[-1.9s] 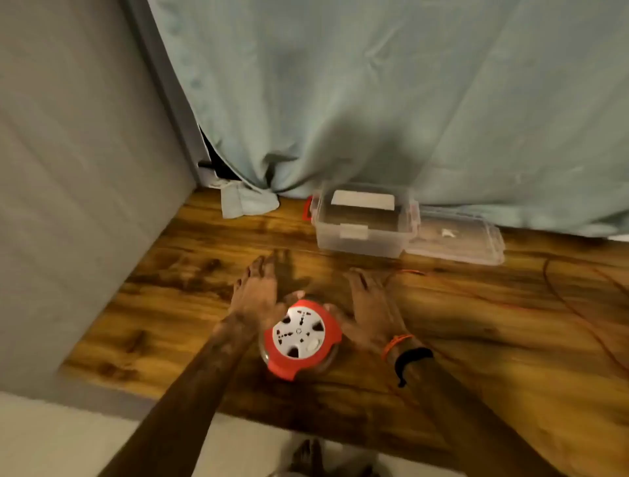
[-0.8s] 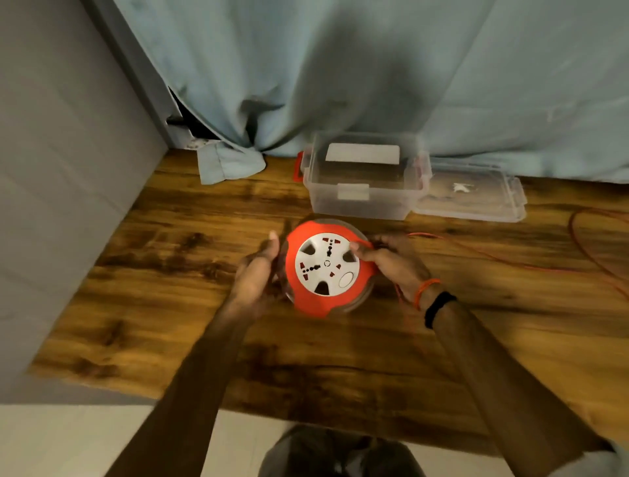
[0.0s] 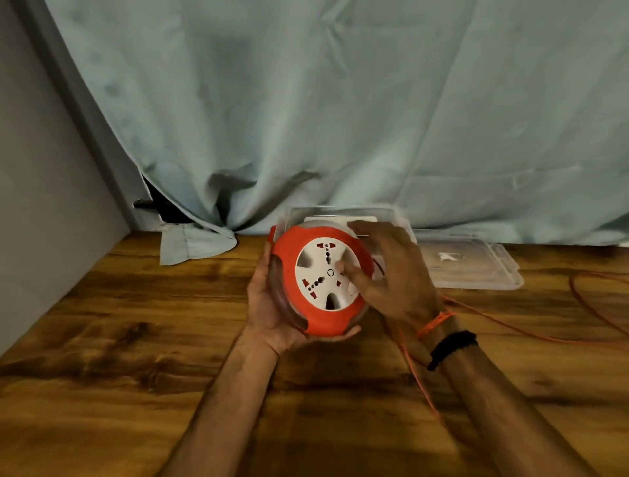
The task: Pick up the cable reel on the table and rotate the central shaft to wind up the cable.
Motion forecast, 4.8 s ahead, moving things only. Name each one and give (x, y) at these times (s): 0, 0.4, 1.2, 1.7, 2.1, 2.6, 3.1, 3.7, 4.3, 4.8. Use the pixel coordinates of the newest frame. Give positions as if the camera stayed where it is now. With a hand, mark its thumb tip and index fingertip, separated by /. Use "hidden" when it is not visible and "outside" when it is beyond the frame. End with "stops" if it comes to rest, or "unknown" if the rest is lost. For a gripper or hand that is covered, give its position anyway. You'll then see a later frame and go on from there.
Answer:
orange and white cable reel with red cord: (322, 278) (319, 292) (323, 308) (332, 315) (330, 317) (330, 325) (336, 323) (331, 327) (333, 328) (338, 331)
left hand: (280, 243)/(342, 254) (274, 246)/(337, 250) (281, 275)/(318, 255) (283, 275)/(333, 259) (284, 279)/(314, 279) (282, 280)/(335, 260) (293, 284)/(335, 260) (284, 277)/(348, 268) (290, 278)/(345, 265) (289, 277)/(355, 273)
right hand: (337, 262)/(348, 226) (335, 303)/(334, 255) (324, 309)/(341, 306) (346, 319)/(350, 265) (319, 305)/(352, 323) (353, 320)/(347, 268) (323, 318)/(363, 312) (362, 318)/(345, 270) (329, 324)/(361, 310) (372, 316)/(348, 275)

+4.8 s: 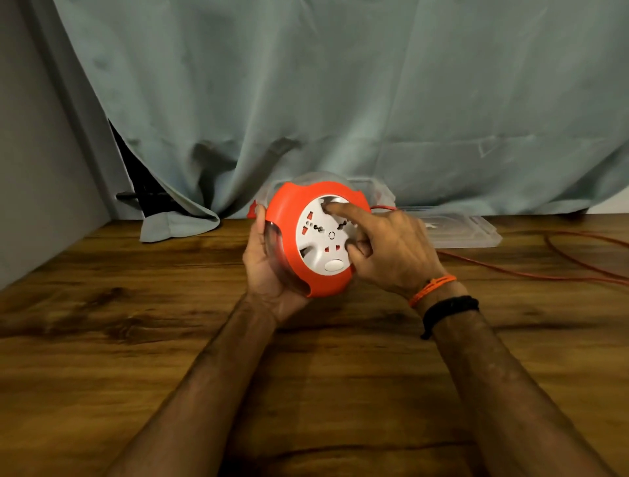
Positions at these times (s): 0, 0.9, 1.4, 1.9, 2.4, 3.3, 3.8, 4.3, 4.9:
right hand: (353, 242)/(327, 200) (348, 248)/(330, 201) (312, 251)/(349, 240) (346, 246)/(339, 208) (333, 255)/(343, 209) (342, 249)/(333, 200) (303, 236)/(350, 250) (343, 249)/(332, 200) (304, 232)/(351, 253)

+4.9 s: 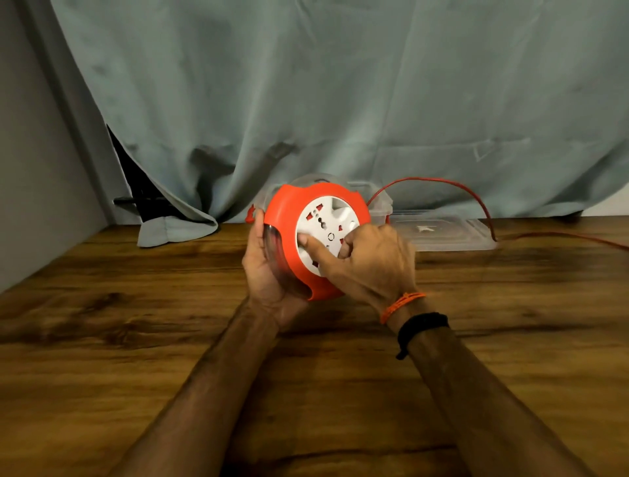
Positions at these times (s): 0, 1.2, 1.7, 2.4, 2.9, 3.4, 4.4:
right hand: (302, 236)/(349, 257) (302, 246)/(350, 254) (350, 251)/(329, 205) (302, 248)/(349, 251) (348, 247)/(327, 202) (304, 247)/(354, 256) (327, 260)/(345, 219)

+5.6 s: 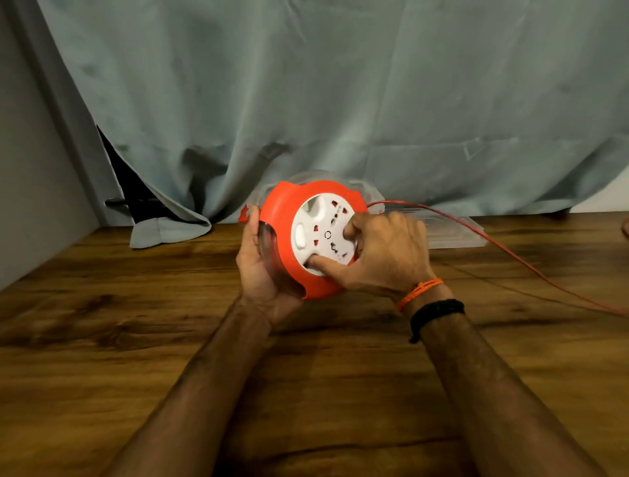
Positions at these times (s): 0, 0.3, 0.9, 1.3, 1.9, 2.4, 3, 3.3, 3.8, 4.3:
right hand: (310, 258)/(344, 235) (296, 248)/(348, 254) (345, 247)/(322, 204) (301, 252)/(345, 248) (346, 251)/(324, 206) (314, 261)/(342, 229) (338, 247)/(343, 223) (346, 247)/(324, 202) (299, 252)/(351, 256) (346, 246)/(330, 204)

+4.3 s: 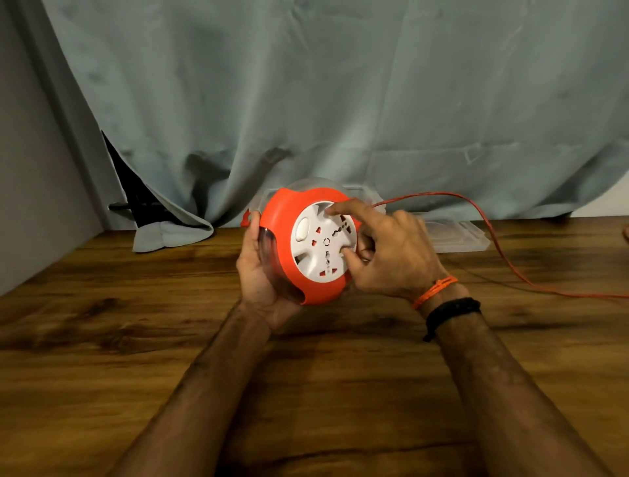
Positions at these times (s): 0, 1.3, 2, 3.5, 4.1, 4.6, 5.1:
right hand: (347, 251)/(332, 209) (339, 258)/(332, 210) (317, 267)/(346, 237) (311, 263)/(350, 248) (338, 258)/(339, 219) (339, 259)/(330, 212) (301, 255)/(350, 259)

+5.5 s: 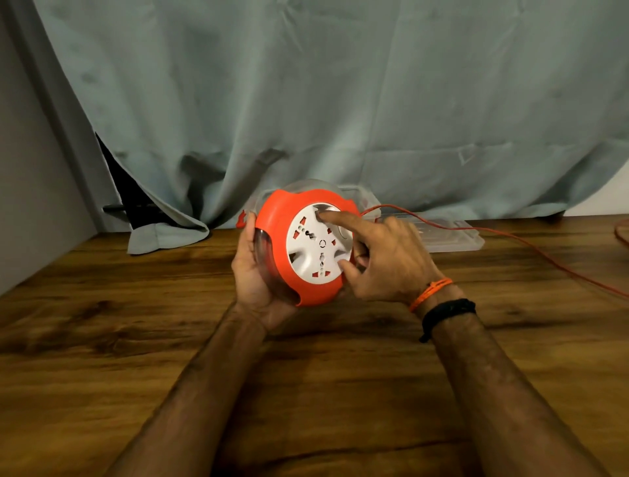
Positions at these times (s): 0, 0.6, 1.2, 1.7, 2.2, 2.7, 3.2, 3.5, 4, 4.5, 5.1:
right hand: (344, 261)/(321, 208) (318, 270)/(341, 234) (332, 257)/(339, 238) (336, 257)/(322, 209) (295, 247)/(340, 262) (338, 261)/(332, 216) (324, 269)/(340, 225) (297, 254)/(346, 260) (343, 255)/(335, 217) (329, 267)/(334, 216) (317, 251)/(350, 256)

